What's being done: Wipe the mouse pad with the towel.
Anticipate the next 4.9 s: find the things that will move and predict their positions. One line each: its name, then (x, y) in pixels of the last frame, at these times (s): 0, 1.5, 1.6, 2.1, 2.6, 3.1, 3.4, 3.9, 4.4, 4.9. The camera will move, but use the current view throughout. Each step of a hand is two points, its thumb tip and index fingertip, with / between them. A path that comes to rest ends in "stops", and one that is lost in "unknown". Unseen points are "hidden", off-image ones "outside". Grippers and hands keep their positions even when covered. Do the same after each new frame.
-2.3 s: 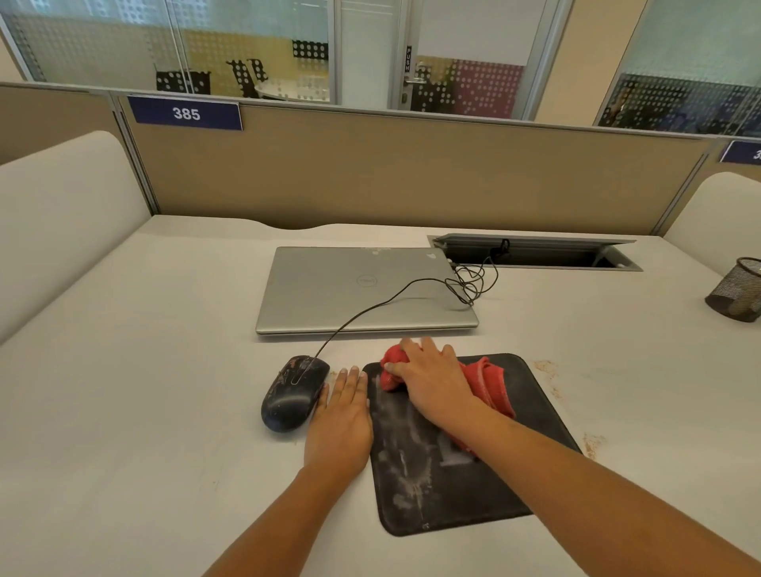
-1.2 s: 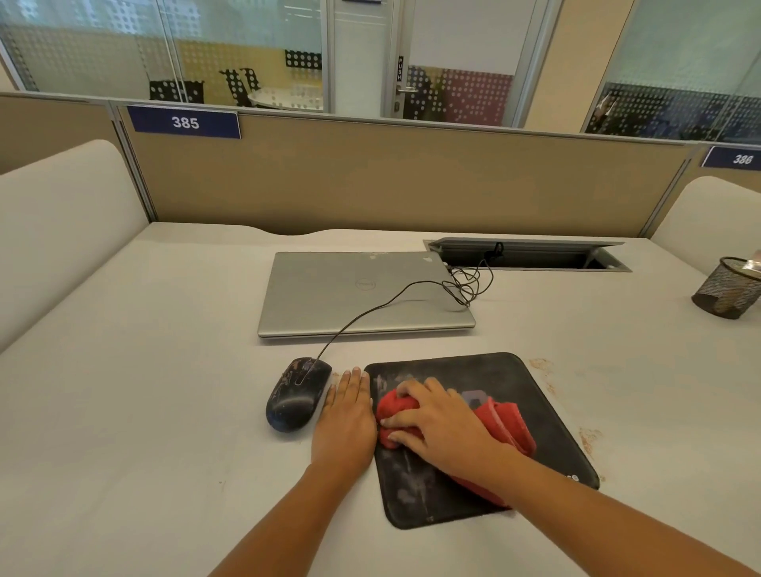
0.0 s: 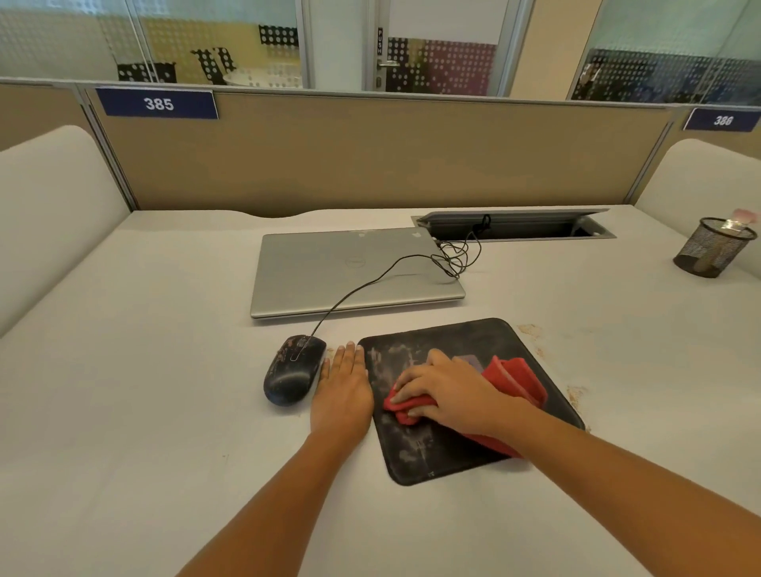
red towel: (482, 396) (512, 451) (549, 448) (548, 454) (524, 399) (485, 386) (433, 392) (406, 372) (408, 374) (477, 365)
left hand: (367, 369)/(357, 336) (379, 410)/(367, 373) stops
right hand: (400, 401)/(383, 389) (418, 472)/(411, 460) (440, 442)/(428, 428) (433, 444)/(422, 423) (440, 363)/(436, 349) (433, 342)/(424, 336) (371, 350)/(364, 343) (355, 353)/(367, 324) (392, 344)/(379, 324) (458, 323)/(453, 301)

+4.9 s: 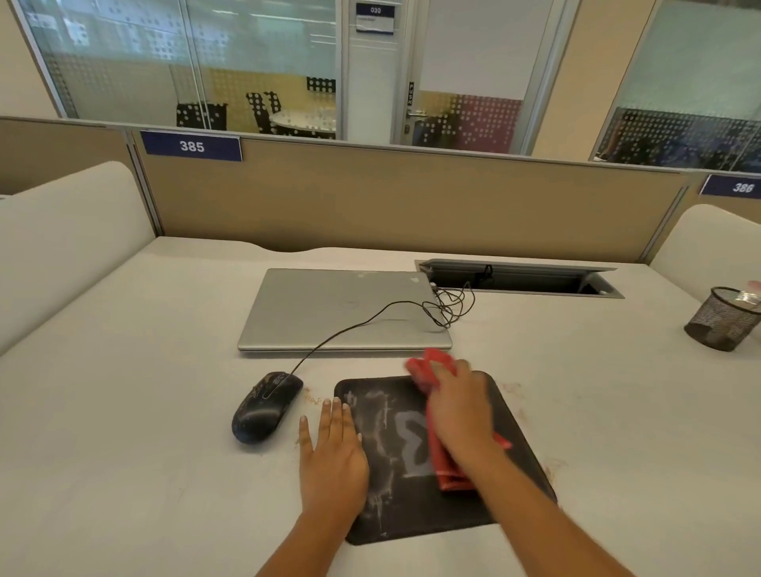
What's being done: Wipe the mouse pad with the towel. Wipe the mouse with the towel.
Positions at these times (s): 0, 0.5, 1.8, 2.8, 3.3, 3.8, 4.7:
red towel: (449, 422) (516, 454) (419, 454) (300, 401) (171, 397) (208, 399) (224, 411)
left hand: (361, 431)/(345, 392) (361, 434)/(345, 394) (362, 434)/(347, 404) (310, 360)/(306, 356) (204, 362)/(187, 353) (250, 373)/(250, 336) (262, 368)/(289, 348)
right hand: (434, 376)/(433, 353) (506, 403)/(505, 385) (404, 407)/(400, 380) (274, 385)/(310, 321) (245, 419)/(291, 354) (236, 438)/(275, 377) (240, 438)/(280, 370)

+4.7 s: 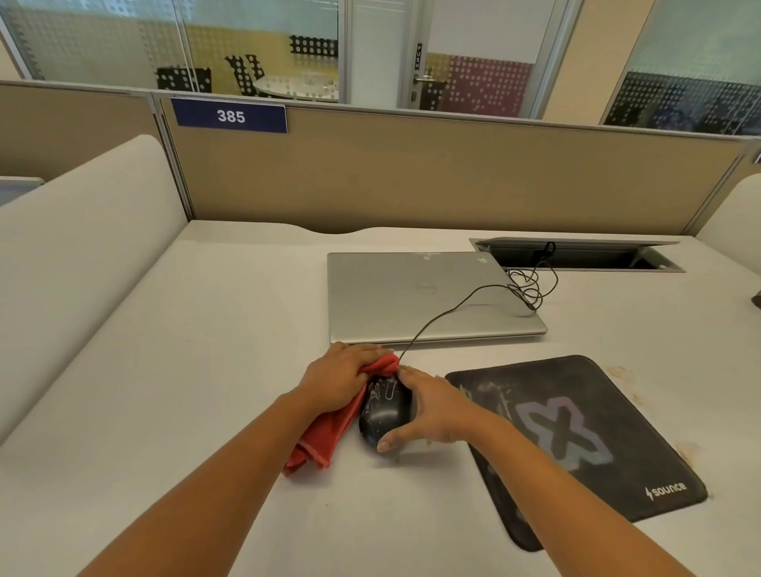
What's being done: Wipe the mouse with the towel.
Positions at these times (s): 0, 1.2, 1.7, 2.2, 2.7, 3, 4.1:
red towel: (335, 414) (275, 471) (324, 424) (322, 448) (308, 462) (318, 437) (322, 453)
left hand: (369, 365)/(392, 342) (317, 417)/(368, 398) (373, 368)/(378, 340) (384, 402)/(393, 372) (371, 428)/(394, 405) (365, 367)/(370, 344) (378, 365)/(380, 358)

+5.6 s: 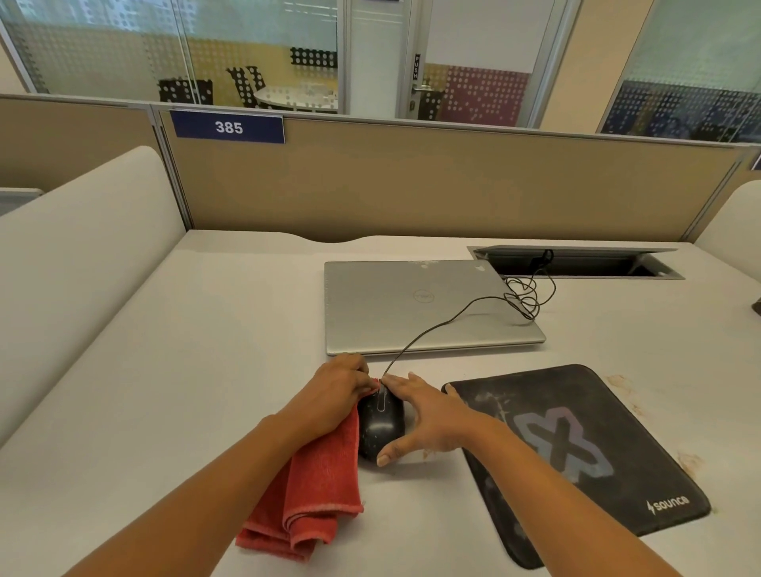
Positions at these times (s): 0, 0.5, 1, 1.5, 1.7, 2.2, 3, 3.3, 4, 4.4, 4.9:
red towel: (315, 476) (314, 484) (323, 473) (308, 512) (292, 528) (290, 537) (317, 480) (314, 502) (303, 542) (304, 523) (338, 464)
left hand: (375, 378)/(382, 377) (377, 388)/(375, 392) (368, 378)/(380, 370) (350, 437)/(366, 388) (344, 451)/(361, 408) (319, 450)/(314, 395) (374, 433)/(384, 386) (364, 458)/(393, 425) (342, 495)/(382, 446) (308, 419)/(320, 401) (356, 370)/(358, 382)
right hand: (375, 456)/(381, 370) (374, 458)/(382, 371) (375, 458)/(382, 371) (373, 458)/(382, 373) (373, 457)/(382, 373) (374, 457)/(383, 372) (373, 455)/(383, 372) (375, 461)/(382, 373) (392, 465)/(390, 374) (367, 456)/(391, 377) (372, 458)/(389, 389)

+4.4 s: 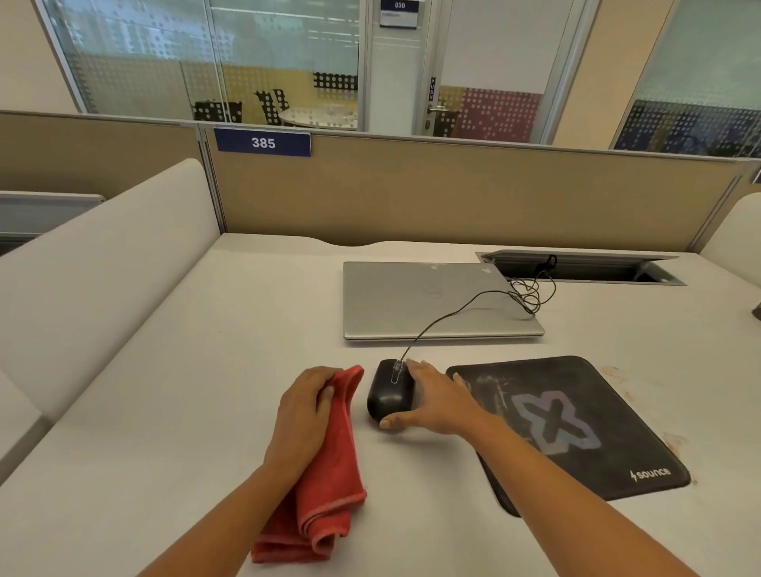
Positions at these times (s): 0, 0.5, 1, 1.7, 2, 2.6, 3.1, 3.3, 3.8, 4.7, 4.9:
red towel: (323, 470) (353, 430) (350, 471) (347, 482) (413, 471) (490, 415) (481, 421) (486, 423) (480, 417) (494, 422) (494, 444)
left hand: (329, 383)/(339, 371) (370, 349)/(372, 361) (367, 386)/(374, 378) (355, 389)/(360, 374) (392, 364)/(389, 355) (400, 422)/(384, 347) (405, 423)/(390, 348) stops
right hand: (378, 418)/(401, 357) (383, 420)/(399, 366) (386, 425)/(397, 366) (389, 378)/(385, 364) (377, 403)/(380, 359) (439, 342)/(425, 341) (416, 366)/(396, 353) (422, 377)/(397, 369) (410, 362)/(396, 349) (408, 381)/(400, 360) (425, 386)/(397, 380)

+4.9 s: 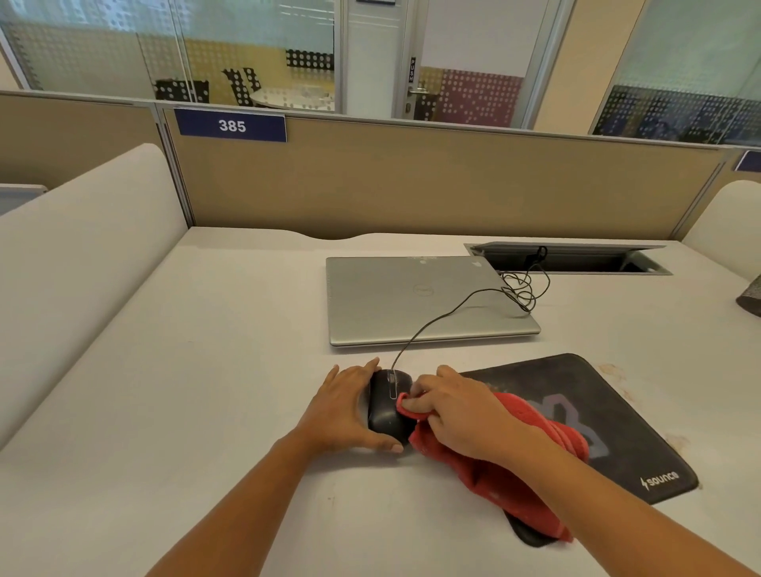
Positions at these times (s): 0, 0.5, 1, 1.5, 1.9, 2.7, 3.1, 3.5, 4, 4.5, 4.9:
red towel: (499, 462) (496, 447) (509, 486) (510, 485) (501, 485) (480, 464) (477, 461) (492, 514) (504, 448) (481, 430) (493, 420)
left hand: (406, 443)/(381, 353) (406, 443)/(380, 354) (405, 445)/(380, 358) (402, 468)/(377, 363) (397, 473)/(375, 361) (403, 455)/(377, 363) (404, 460)/(379, 362) (403, 464)/(381, 364) (460, 417)/(447, 364) (443, 393)/(443, 385) (422, 373)/(409, 350)
right hand: (422, 399)/(391, 392) (430, 390)/(398, 364) (420, 424)/(388, 404) (419, 443)/(388, 415) (432, 421)/(398, 404) (414, 389)/(396, 374) (407, 391)/(395, 368) (404, 442)/(379, 433) (481, 364)/(460, 316) (471, 454)/(491, 363) (489, 425)/(505, 387)

